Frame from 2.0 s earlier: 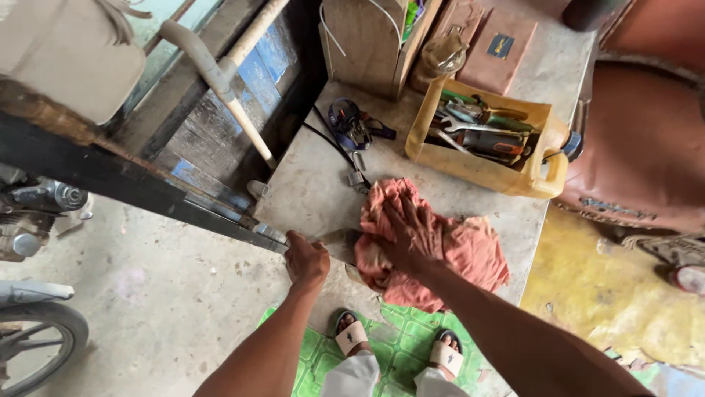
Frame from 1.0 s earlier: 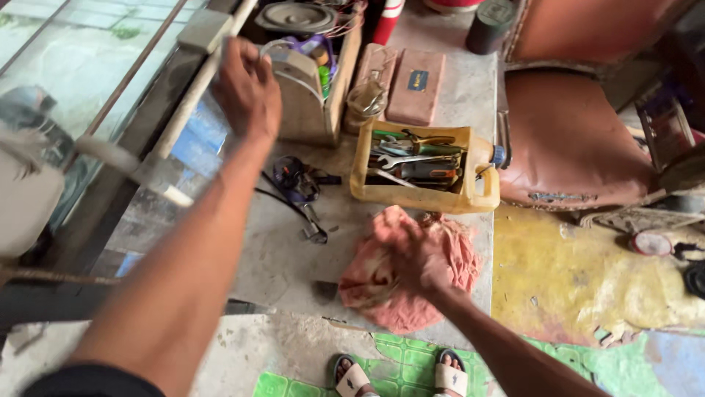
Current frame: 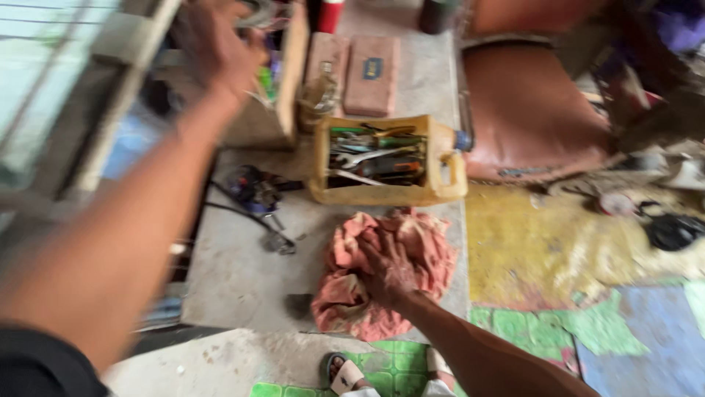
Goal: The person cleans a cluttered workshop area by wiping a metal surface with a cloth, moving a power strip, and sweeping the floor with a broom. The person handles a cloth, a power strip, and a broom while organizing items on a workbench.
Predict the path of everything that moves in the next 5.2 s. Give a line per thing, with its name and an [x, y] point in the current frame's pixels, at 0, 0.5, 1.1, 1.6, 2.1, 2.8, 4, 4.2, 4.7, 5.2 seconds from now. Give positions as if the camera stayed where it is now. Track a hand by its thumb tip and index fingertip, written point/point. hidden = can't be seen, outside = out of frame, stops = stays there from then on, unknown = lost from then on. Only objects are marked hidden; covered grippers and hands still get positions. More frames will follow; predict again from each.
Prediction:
pink cloth rag: [381, 273] [394, 257] [432, 273] [432, 277] [433, 282] [433, 301] [602, 309] [606, 311] [614, 304] [541, 345]
left hand: [255, 25]/[239, 7] [314, 284]/[299, 265] [313, 226]/[308, 221] [314, 225]/[311, 218] [335, 255]/[333, 257] outside [675, 288]/[674, 256] [651, 262]/[672, 247] [596, 232]/[613, 209] [529, 279]/[503, 298]
right hand: [359, 274]/[359, 237] [334, 249]/[324, 227] [404, 281]/[426, 233] [402, 288]/[421, 241] [408, 297]/[420, 248] [382, 318]/[386, 263] [596, 245]/[528, 234] [631, 255]/[560, 217] outside/[644, 286] [549, 350]/[529, 304]

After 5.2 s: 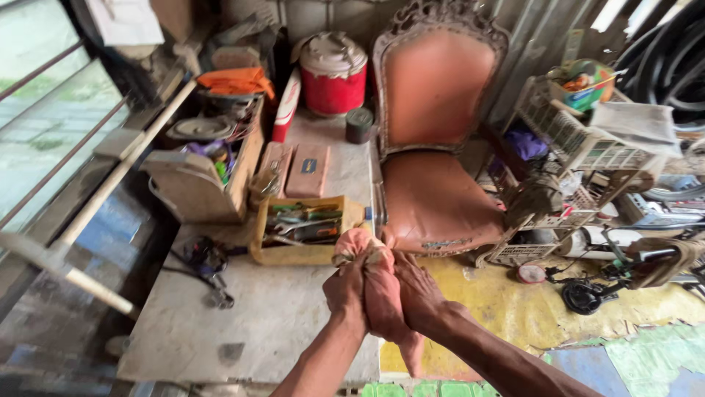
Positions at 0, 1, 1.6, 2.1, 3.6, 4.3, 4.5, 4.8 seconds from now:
pink cloth rag: [381, 292] [263, 364] [200, 354] [179, 355] [139, 359] [180, 365] [182, 365] [186, 368]
yellow cut-open jerrycan of tools: [306, 229] [280, 250] [232, 262] [232, 267] [255, 254] [255, 254] [263, 262] [270, 255]
keys on purple lanyard: [206, 259] [206, 259] [206, 259] [206, 259] [167, 326] [153, 335] stops
left hand: [366, 250]/[365, 275] [228, 328]/[239, 344] [178, 317]/[189, 329] [153, 324]/[164, 333] [110, 332]/[119, 344] [186, 324]/[163, 317] [190, 328]/[167, 322] [197, 330]/[159, 322]
right hand: [377, 287]/[367, 264] [317, 278]/[316, 257] [260, 303]/[261, 301] [214, 277]/[226, 260] [172, 334]/[176, 313] [318, 296]/[335, 306] [314, 301]/[321, 305] [323, 286]/[327, 285]

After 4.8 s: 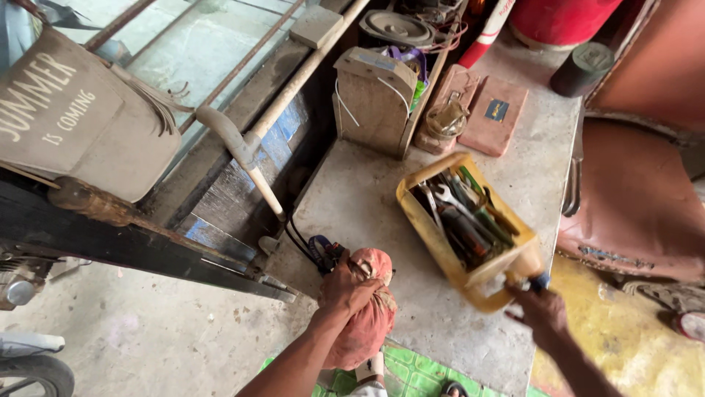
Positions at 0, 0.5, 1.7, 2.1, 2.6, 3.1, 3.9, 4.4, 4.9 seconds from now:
pink cloth rag: [361, 311] [375, 297] [396, 264] [356, 227] [417, 225] [529, 204] [663, 243] [580, 120] [549, 151]
yellow cut-open jerrycan of tools: [469, 229] [466, 204] [413, 197] [374, 168] [383, 181] stops
left hand: [382, 281]/[342, 249] [393, 263]/[365, 246] [421, 243]/[393, 216] [370, 195]/[350, 175] [425, 186]/[397, 177] [522, 197]/[481, 199] [551, 231]/[523, 233] [569, 240]/[539, 238] [552, 264]/[525, 264]
right hand: [510, 287]/[510, 284] [524, 239]/[525, 238] [475, 218]/[477, 210] [430, 188]/[437, 182] [458, 209]/[444, 211] [544, 177]/[566, 173] [583, 161]/[586, 156] [580, 83]/[587, 78] [553, 131]/[554, 118]

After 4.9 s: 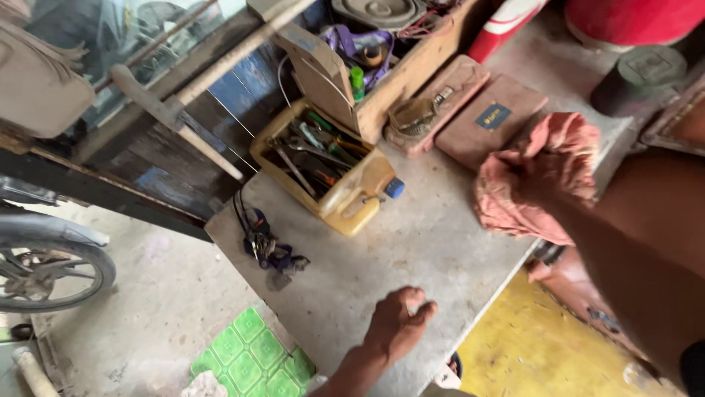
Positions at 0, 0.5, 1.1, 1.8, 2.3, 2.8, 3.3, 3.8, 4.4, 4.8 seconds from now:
pink cloth rag: [538, 179] [441, 273] [269, 390] [409, 356] [427, 281] [459, 247] [559, 368] outside outside outside
left hand: [434, 307]/[420, 296] [371, 350]/[366, 336] [257, 372]/[252, 358] [259, 390]/[259, 380] [301, 361]/[295, 358] [363, 348]/[357, 343] [469, 386]/[460, 356] [423, 381]/[488, 339] [440, 344]/[461, 351] [451, 324]/[467, 330]
right hand: [548, 155]/[562, 139] [418, 277]/[423, 249] [252, 385]/[267, 366] [412, 365]/[437, 330] [394, 255]/[402, 225] [452, 211]/[458, 190] [587, 340]/[578, 314] [465, 327]/[422, 299] [465, 352]/[450, 333] [473, 371]/[476, 350]

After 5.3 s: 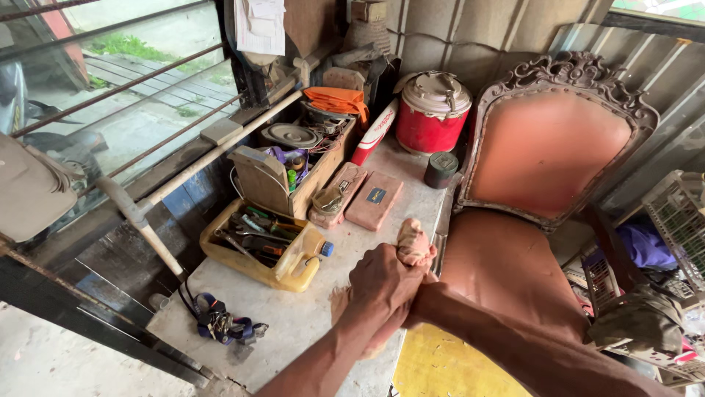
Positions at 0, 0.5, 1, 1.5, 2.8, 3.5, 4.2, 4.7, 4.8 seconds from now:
pink cloth rag: [397, 281] [374, 289] [362, 297] [366, 293] [439, 360] outside outside [658, 316] [657, 295]
left hand: [425, 266]/[399, 266] [400, 260]/[375, 269] [335, 242]/[342, 247] [344, 238]/[360, 244] [423, 301]/[439, 309] [617, 381]/[619, 396] [684, 387]/outside [648, 274]/[667, 281] [649, 263]/[669, 269]
right hand: [378, 292]/[392, 294] [370, 345]/[387, 340] [363, 230]/[352, 233] [365, 263]/[364, 253] [465, 336]/[451, 326] outside outside outside/[679, 298] [702, 265]/[676, 279]

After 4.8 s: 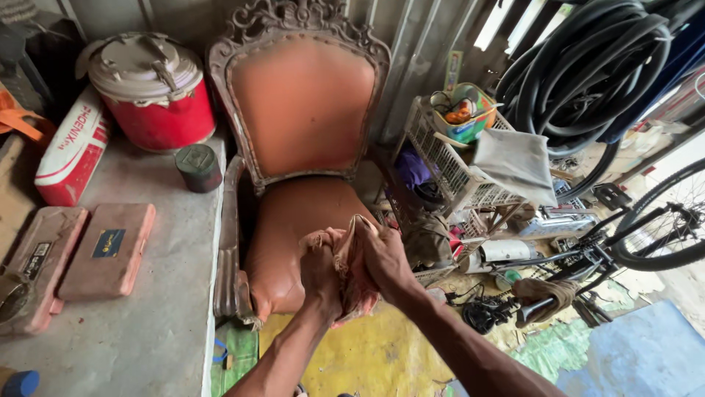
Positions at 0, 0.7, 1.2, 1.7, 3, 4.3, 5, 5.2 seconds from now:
pink cloth rag: [346, 270] [341, 230] [395, 219] [444, 192] [590, 227] [525, 220] [399, 204] [354, 204]
translucent plastic bag with grey contents: [515, 163] [515, 163] [515, 163] [515, 163] [503, 126] [545, 81] [292, 159] [210, 227]
left hand: [330, 241]/[344, 239] [334, 212]/[345, 214] [372, 191]/[363, 186] [422, 161]/[440, 158] [510, 143]/[505, 157] [559, 74]/[556, 84] [303, 151]/[300, 153] [218, 228]/[221, 228]
right hand: [360, 225]/[351, 246] [346, 214]/[352, 206] [434, 174]/[420, 195] [460, 183]/[442, 180] [618, 200]/[603, 200] [538, 193]/[523, 195] [405, 158]/[400, 159] [350, 159]/[346, 167]

